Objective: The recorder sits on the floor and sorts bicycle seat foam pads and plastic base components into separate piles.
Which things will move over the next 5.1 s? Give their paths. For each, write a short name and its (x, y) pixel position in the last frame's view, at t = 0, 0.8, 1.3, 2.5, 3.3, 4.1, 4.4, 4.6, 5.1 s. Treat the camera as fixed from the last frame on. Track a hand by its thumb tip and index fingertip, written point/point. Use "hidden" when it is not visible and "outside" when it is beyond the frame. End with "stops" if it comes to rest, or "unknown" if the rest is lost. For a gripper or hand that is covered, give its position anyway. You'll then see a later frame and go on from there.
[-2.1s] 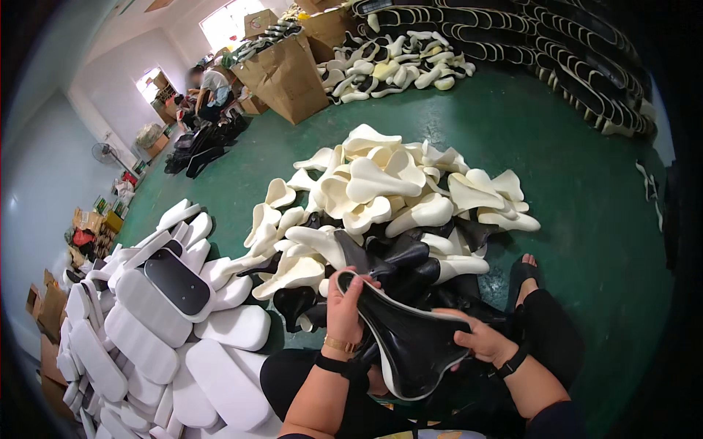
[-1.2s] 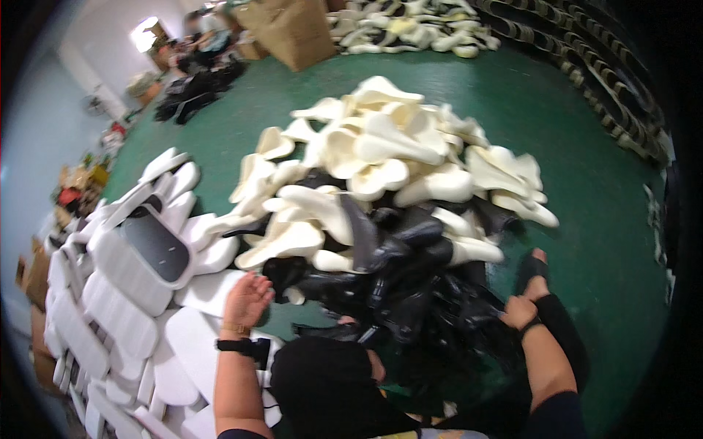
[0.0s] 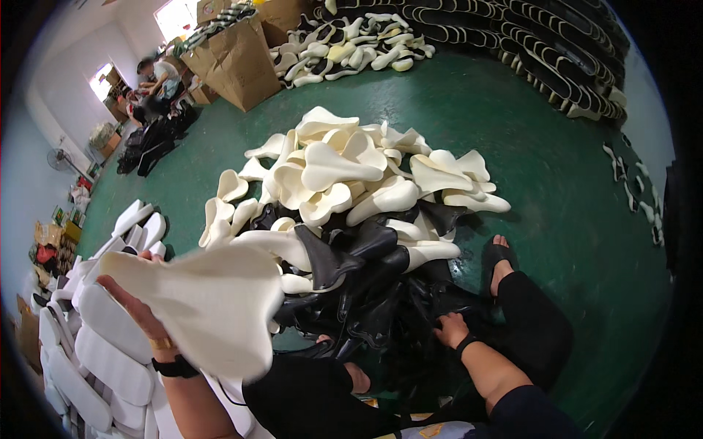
cream foam saddle pad: (209, 302) (372, 356) (350, 365) (348, 392) (369, 373) (357, 361) (351, 368) (369, 367) (628, 157)
black plastic saddle base: (453, 304) (450, 264) (366, 311) (378, 320) (370, 323) (367, 332) (371, 331) (389, 335) (638, 164)
left hand: (107, 275)/(148, 255) (317, 300)/(347, 292) (304, 301)/(335, 283) (295, 306)/(333, 287) (316, 303)/(346, 299) (328, 311)/(344, 291) (331, 307)/(343, 291) (308, 291)/(314, 278) (332, 298)/(327, 287)
right hand: (433, 328)/(438, 319) (470, 291)/(462, 276) (393, 362)/(384, 337) (369, 371)/(362, 347) (356, 379)/(354, 351) (406, 341)/(398, 322) (401, 342)/(393, 322) (424, 342)/(414, 321) (639, 217)/(631, 208)

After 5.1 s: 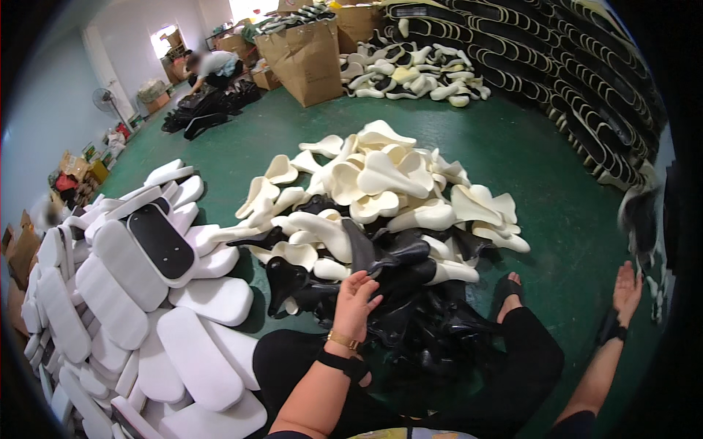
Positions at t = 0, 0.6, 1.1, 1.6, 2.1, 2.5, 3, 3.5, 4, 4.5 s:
cream foam saddle pad: (453, 271) (453, 271) (452, 260) (443, 261) (391, 274) (380, 273) (353, 275) (349, 281) (352, 303) (354, 302)
black plastic saddle base: hidden hidden hidden hidden (405, 322) (400, 326) (414, 321) (453, 302) (387, 289) (378, 282)
left hand: (370, 281)/(366, 273) (379, 291)/(376, 281) (382, 292)/(378, 282) (424, 308)/(404, 266) (366, 274)/(360, 267) (340, 267)/(336, 263) (313, 262)/(323, 255) (311, 268)/(334, 255) (331, 277)/(358, 263) (330, 278)/(365, 264)
right hand: (637, 272)/(631, 263) (453, 280)/(453, 281) (442, 268)/(442, 272) (415, 299)/(420, 281) (422, 331)/(426, 326) (402, 355)/(415, 328) (441, 334)/(446, 336) (480, 324)/(467, 310) (402, 334)/(399, 317) (394, 329)/(392, 312)

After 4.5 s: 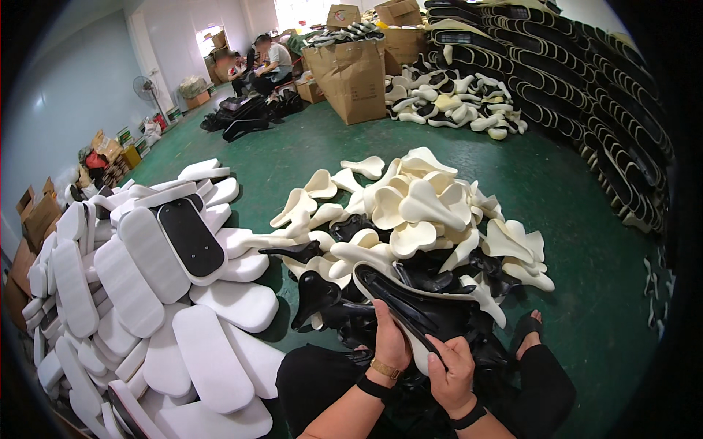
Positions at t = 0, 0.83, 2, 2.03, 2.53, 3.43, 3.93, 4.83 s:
cream foam saddle pad: (409, 327) (454, 323) hidden hidden hidden hidden hidden hidden
black plastic saddle base: (426, 309) (449, 316) hidden hidden hidden hidden hidden hidden
cream foam saddle pad: (485, 299) (485, 299) (485, 299) (485, 299) (476, 281) (421, 311) (413, 311) (419, 342)
black plastic saddle base: hidden hidden hidden hidden hidden (476, 353) (478, 317) (449, 338)
left hand: (375, 300)/(409, 290) (399, 304)/(403, 295) (413, 307)/(408, 296) (416, 308)/(412, 298) (427, 315)/(425, 309) (412, 305)/(398, 292) (386, 294)/(385, 287) (409, 300)/(428, 300)
right hand: (433, 356)/(433, 339) (416, 363)/(417, 346) (600, 283)/(595, 280) (579, 286)/(576, 281) (482, 300)/(492, 282) (481, 359)/(482, 357) (489, 332)/(485, 331) (478, 342)/(481, 334)

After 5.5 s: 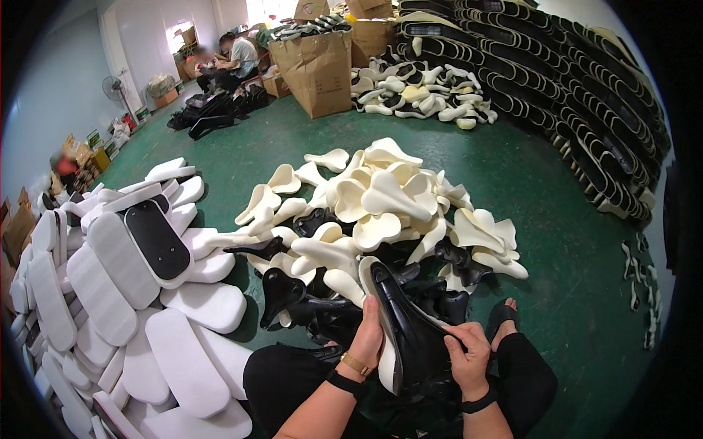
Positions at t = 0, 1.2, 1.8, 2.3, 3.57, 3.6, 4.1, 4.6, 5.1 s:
cream foam saddle pad: (386, 340) (393, 344) (407, 342) (413, 338) hidden hidden hidden hidden hidden
black plastic saddle base: (417, 335) (411, 333) (400, 341) (402, 338) hidden hidden hidden hidden hidden
black plastic saddle base: hidden hidden hidden hidden (419, 293) (429, 296) (383, 282) (418, 274) (489, 279)
cream foam saddle pad: (344, 285) (344, 285) (344, 285) (344, 285) (344, 285) (344, 285) (344, 285) (381, 288) (377, 286)
left hand: (370, 296)/(397, 296) (375, 296)/(401, 296) (395, 314)/(391, 295) (388, 319)/(387, 299) (354, 302)/(341, 291) (356, 301)/(343, 290) (353, 305)/(342, 293) (377, 320)/(377, 297) (373, 297)/(353, 279)
right hand: (447, 337)/(449, 328) (446, 332)/(446, 321) (434, 332)/(436, 319) (440, 345)/(434, 329) (448, 285)/(444, 281) (455, 288)/(450, 284) (398, 305)/(392, 307) (438, 305)/(427, 310) (493, 319)/(485, 309)

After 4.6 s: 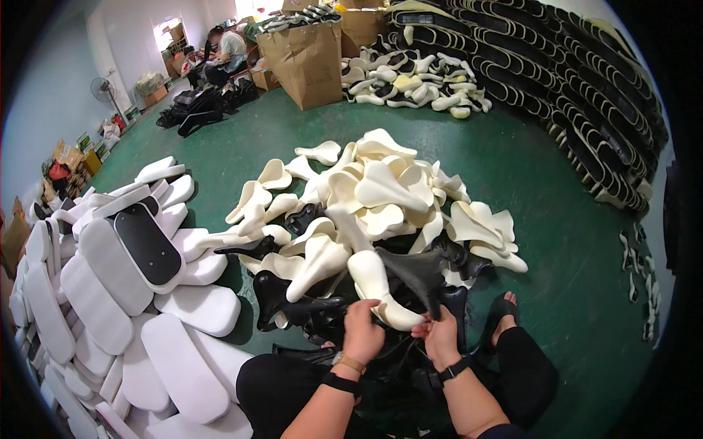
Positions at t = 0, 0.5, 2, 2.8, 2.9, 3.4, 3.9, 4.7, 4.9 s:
black plastic saddle base: (417, 274) (492, 278) (424, 325) (444, 334) (430, 340) (405, 349) (404, 350) (397, 361) (399, 363)
cream foam saddle pad: (379, 291) (368, 303) (382, 336) (393, 356) (391, 357) (372, 367) (376, 371) (392, 374) (394, 374)
left hand: (376, 324)/(375, 301) (371, 303)/(349, 284) (363, 300)/(345, 289) (345, 292)/(366, 290) (351, 294)/(376, 290) (349, 296)/(380, 294) (352, 300)/(381, 298) (373, 307)/(382, 307) (376, 312)/(377, 311)
right hand: (438, 306)/(427, 311) (496, 323)/(488, 311) (418, 344)/(403, 343) (468, 341)/(463, 336) (466, 347)/(463, 342) (440, 351)/(441, 343) (442, 348)/(442, 342) (429, 352)/(431, 345) (429, 352)/(434, 342)

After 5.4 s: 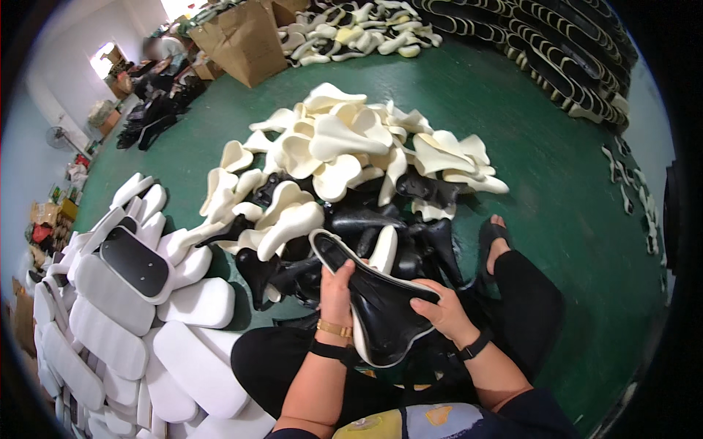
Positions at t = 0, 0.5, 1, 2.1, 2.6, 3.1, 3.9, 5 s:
black plastic saddle base: (379, 307) (402, 331) (398, 317) (397, 332) hidden hidden hidden hidden
cream foam saddle pad: (366, 318) (385, 343) (389, 329) (381, 346) hidden hidden hidden hidden
cream foam saddle pad: (383, 250) (383, 250) (383, 250) (383, 250) (383, 250) (388, 262) (368, 276) (347, 283)
black plastic saddle base: hidden hidden hidden hidden hidden hidden (387, 258) (442, 217)
left hand: (351, 263)/(347, 257) (360, 260)/(356, 252) (389, 277)/(380, 255) (358, 266)/(349, 252) (352, 258)/(342, 248) (345, 259)/(335, 250) (336, 249)/(323, 241) (317, 247)/(314, 245)
right hand: (413, 303)/(409, 286) (442, 327)/(433, 310) (396, 282)/(399, 268) (421, 331)/(411, 312) (566, 184)/(554, 182) (412, 282)/(407, 267) (412, 264)/(383, 270) (481, 257)/(476, 249)

